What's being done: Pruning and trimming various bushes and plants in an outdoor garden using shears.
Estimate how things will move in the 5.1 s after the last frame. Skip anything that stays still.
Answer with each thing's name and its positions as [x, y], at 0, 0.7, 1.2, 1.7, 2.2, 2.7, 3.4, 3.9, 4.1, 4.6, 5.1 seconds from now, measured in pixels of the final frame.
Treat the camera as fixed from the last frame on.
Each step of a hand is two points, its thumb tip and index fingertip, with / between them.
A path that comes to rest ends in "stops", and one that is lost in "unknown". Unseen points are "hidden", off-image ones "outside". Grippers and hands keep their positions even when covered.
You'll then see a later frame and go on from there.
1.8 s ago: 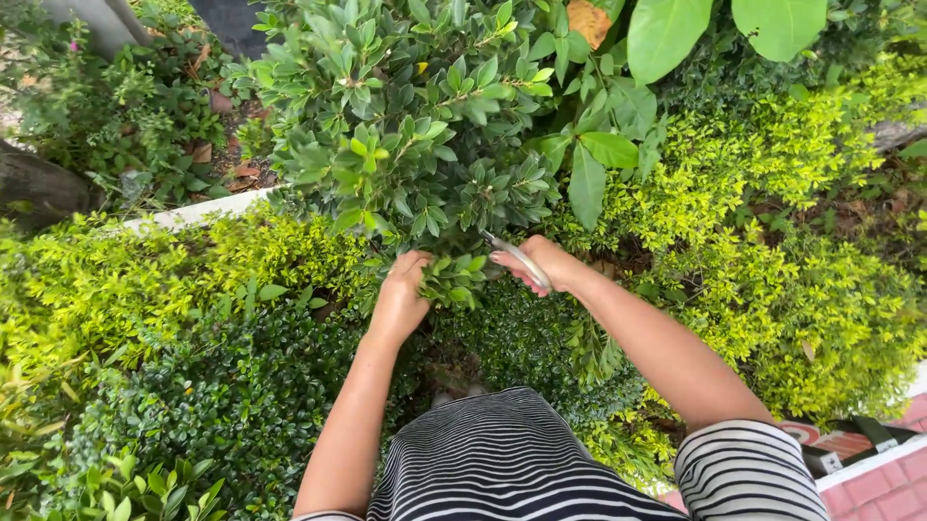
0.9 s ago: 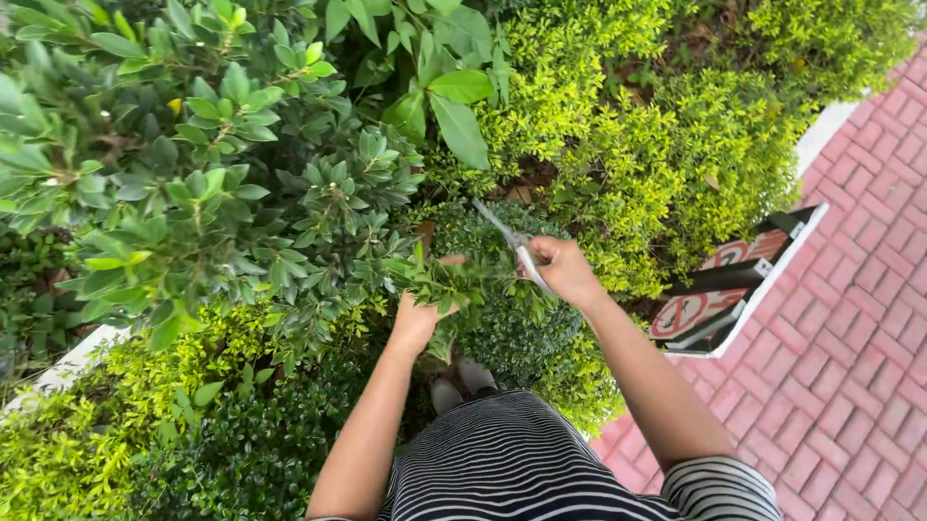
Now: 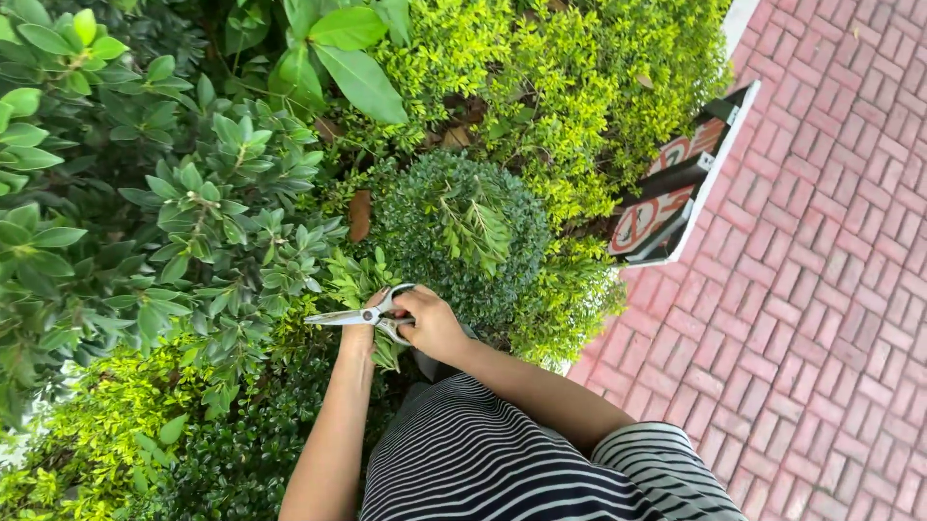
metal garden shears: [369, 316] [597, 216] [564, 173] [557, 191] [652, 191] [733, 191] [660, 216] [725, 188] [759, 191] [795, 205] [752, 205]
bunch of green leafy clippings: [365, 297] [381, 271] [384, 274] [432, 210] [718, 216] [779, 257] [712, 273] [733, 239] [760, 242] [788, 248] [744, 252]
left hand: [380, 291]/[386, 294] [377, 259]/[381, 252] [384, 261]/[384, 252] [441, 201]/[438, 190] [699, 208]/[703, 191] [784, 258]/[802, 248] [723, 293]/[736, 244] [624, 266]/[607, 252] [564, 247]/[547, 244] [532, 241]/[527, 238] [550, 243]/[536, 253]
right hand: [404, 324]/[399, 307] [588, 235]/[590, 228] [555, 197]/[562, 184] [557, 220]/[553, 205] [718, 222]/[683, 222] [744, 207]/[719, 217] [691, 245]/[657, 236] [726, 219]/[693, 205] [758, 222]/[724, 208] [785, 230]/[758, 218] [744, 235]/[717, 218]

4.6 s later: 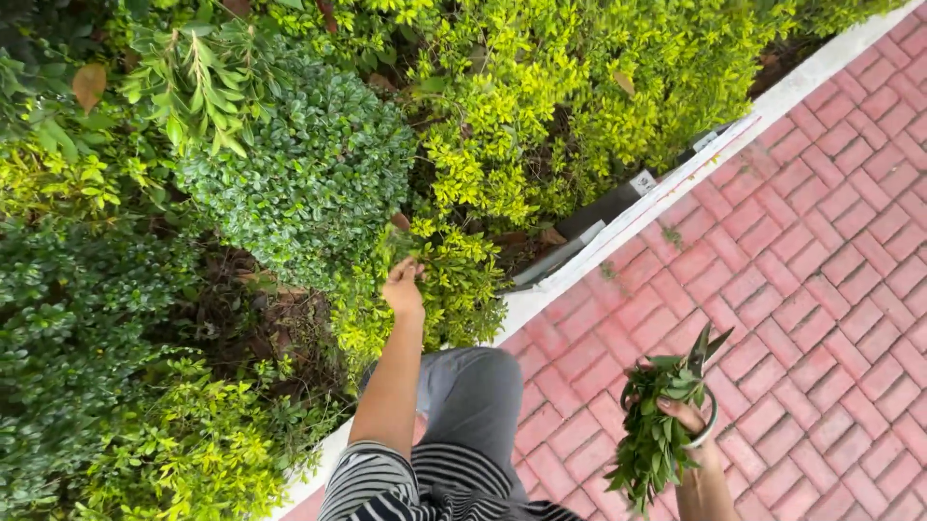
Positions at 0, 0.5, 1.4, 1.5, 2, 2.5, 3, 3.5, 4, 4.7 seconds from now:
metal garden shears: [695, 373] [630, 342] [443, 96] [424, 74] outside outside [245, 145] [329, 403] [368, 464] [358, 413]
bunch of green leafy clippings: [656, 427] [574, 388] [353, 137] [327, 104] outside [193, 28] [51, 263] outside outside [345, 461]
cut sprigs with narrow light-green leaves: [198, 90] [198, 90] [198, 90] [198, 90] [198, 90] [196, 43] [168, 241] [286, 460] hidden hidden
left hand: [416, 260]/[414, 254] [445, 275]/[424, 279] [375, 193]/[368, 162] [356, 158]/[345, 136] outside [223, 43]/[178, 46] [195, 254]/[145, 218] [287, 489]/[268, 479] [361, 490]/[370, 484] [368, 419]/[344, 415]
right hand: [662, 401]/[646, 365] [595, 376]/[587, 337] [386, 161]/[408, 107] [372, 125]/[384, 95] outside [259, 56]/[272, 47] [250, 233]/[232, 170] [333, 454]/[335, 450] [366, 494]/[370, 485] [353, 427]/[366, 401]

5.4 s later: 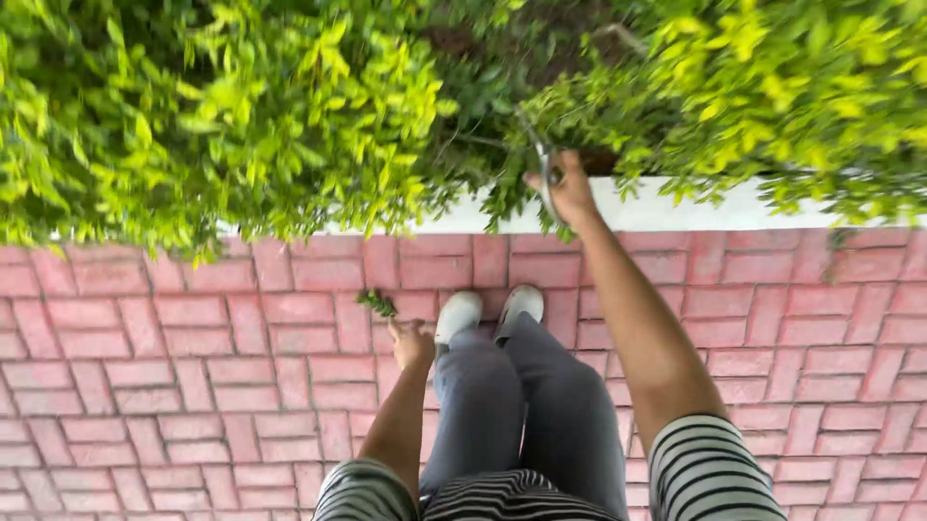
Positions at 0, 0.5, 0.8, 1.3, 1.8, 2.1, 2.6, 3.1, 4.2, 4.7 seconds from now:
metal garden shears: [543, 159] [656, 235] [667, 242] [644, 261] [601, 359] [601, 428] hidden hidden hidden hidden
small green sprig: [377, 302] [377, 363] [426, 325] [419, 336] hidden hidden hidden hidden hidden hidden
left hand: [425, 331]/[419, 315] [419, 330]/[416, 322] [427, 318]/[414, 319] [447, 317]/[442, 308] [492, 267]/[486, 263] [449, 400]/[461, 372] unknown
right hand: [525, 182]/[546, 164] [629, 259]/[656, 208] [648, 282]/[673, 234] [623, 300]/[639, 247] [576, 411]/[596, 352] [559, 468]/[568, 403] unknown

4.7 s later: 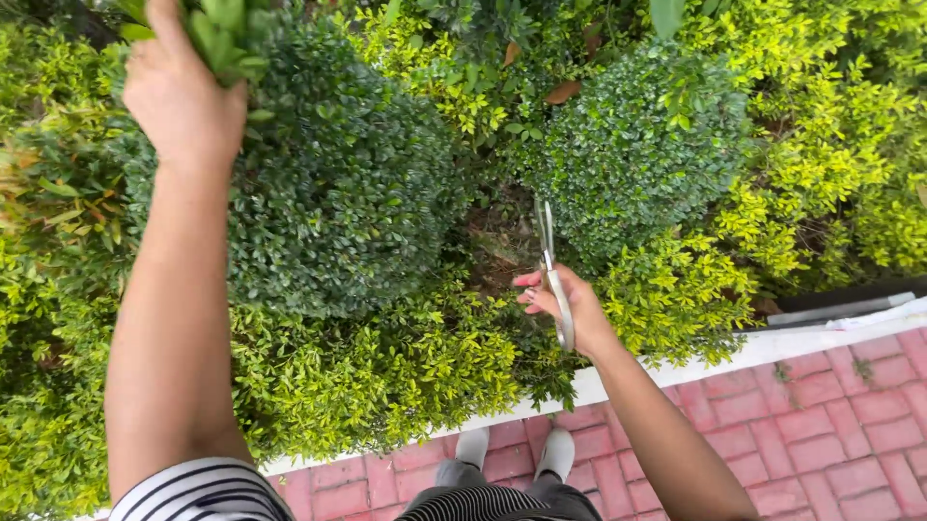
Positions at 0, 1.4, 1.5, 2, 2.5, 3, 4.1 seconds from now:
metal garden shears: [550, 271] [711, 381] [709, 389] [693, 369] [805, 293] outside outside
bunch of pale green cut leaves: [214, 41] [618, 359] [611, 359] hidden hidden hidden hidden
left hand: [238, 90]/[188, 18] [630, 370]/[635, 377] [619, 364]/[629, 370] [624, 373]/[655, 367] [660, 324]/[667, 321] [781, 253]/[782, 248] outside/[926, 198]
right hand: [533, 293]/[531, 282] [697, 389]/[698, 378] [695, 394]/[696, 386] [682, 379]/[689, 367] [790, 304]/[799, 295] outside outside

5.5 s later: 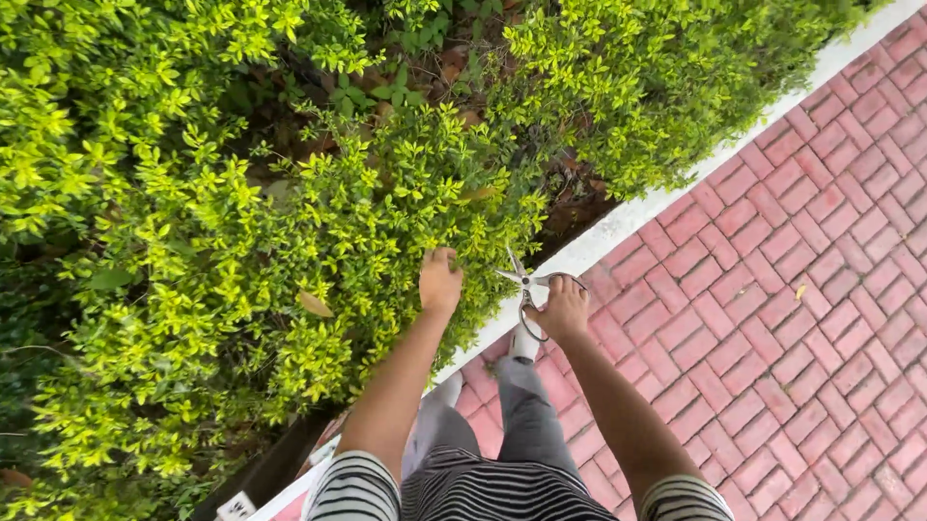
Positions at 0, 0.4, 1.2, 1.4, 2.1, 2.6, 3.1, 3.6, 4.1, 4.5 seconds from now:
metal garden shears: [526, 284] [473, 269] [550, 183] [618, 159] outside [586, 51] outside outside outside outside
left hand: [459, 266]/[452, 252] [448, 258]/[441, 250] [397, 302]/[394, 303] [413, 314]/[411, 295] outside unknown
right hand: [526, 308]/[552, 278] [485, 289]/[495, 260] [563, 208]/[572, 191] [629, 185]/[643, 164] outside [605, 66]/[603, 42] outside outside outside outside

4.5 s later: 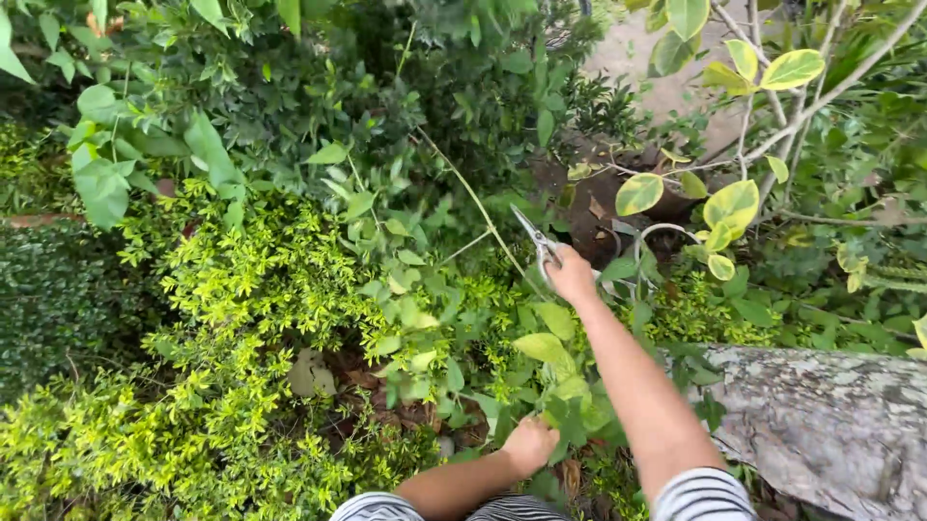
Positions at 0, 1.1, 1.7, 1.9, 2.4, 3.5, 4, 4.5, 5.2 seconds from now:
metal garden shears: [540, 240] [502, 200] [419, 178] [434, 173] [665, 336] outside hidden hidden [533, 296]
long leafy vine stem: [539, 311] [467, 283] [481, 288] [488, 293] [618, 409] [400, 390] [529, 491] [528, 474] hidden
left hand: [546, 443]/[543, 440] [465, 250]/[461, 247] [476, 271]/[472, 271] [488, 284]/[483, 282] [623, 411]/[622, 408] [362, 360]/[363, 355] [573, 465]/[572, 464] [520, 414]/[524, 413] [502, 214]/[503, 205]
right hand: [542, 263]/[551, 257] [496, 223]/[525, 215] [421, 177]/[433, 165] [444, 175]/[453, 170] [642, 351]/[640, 340] outside unknown

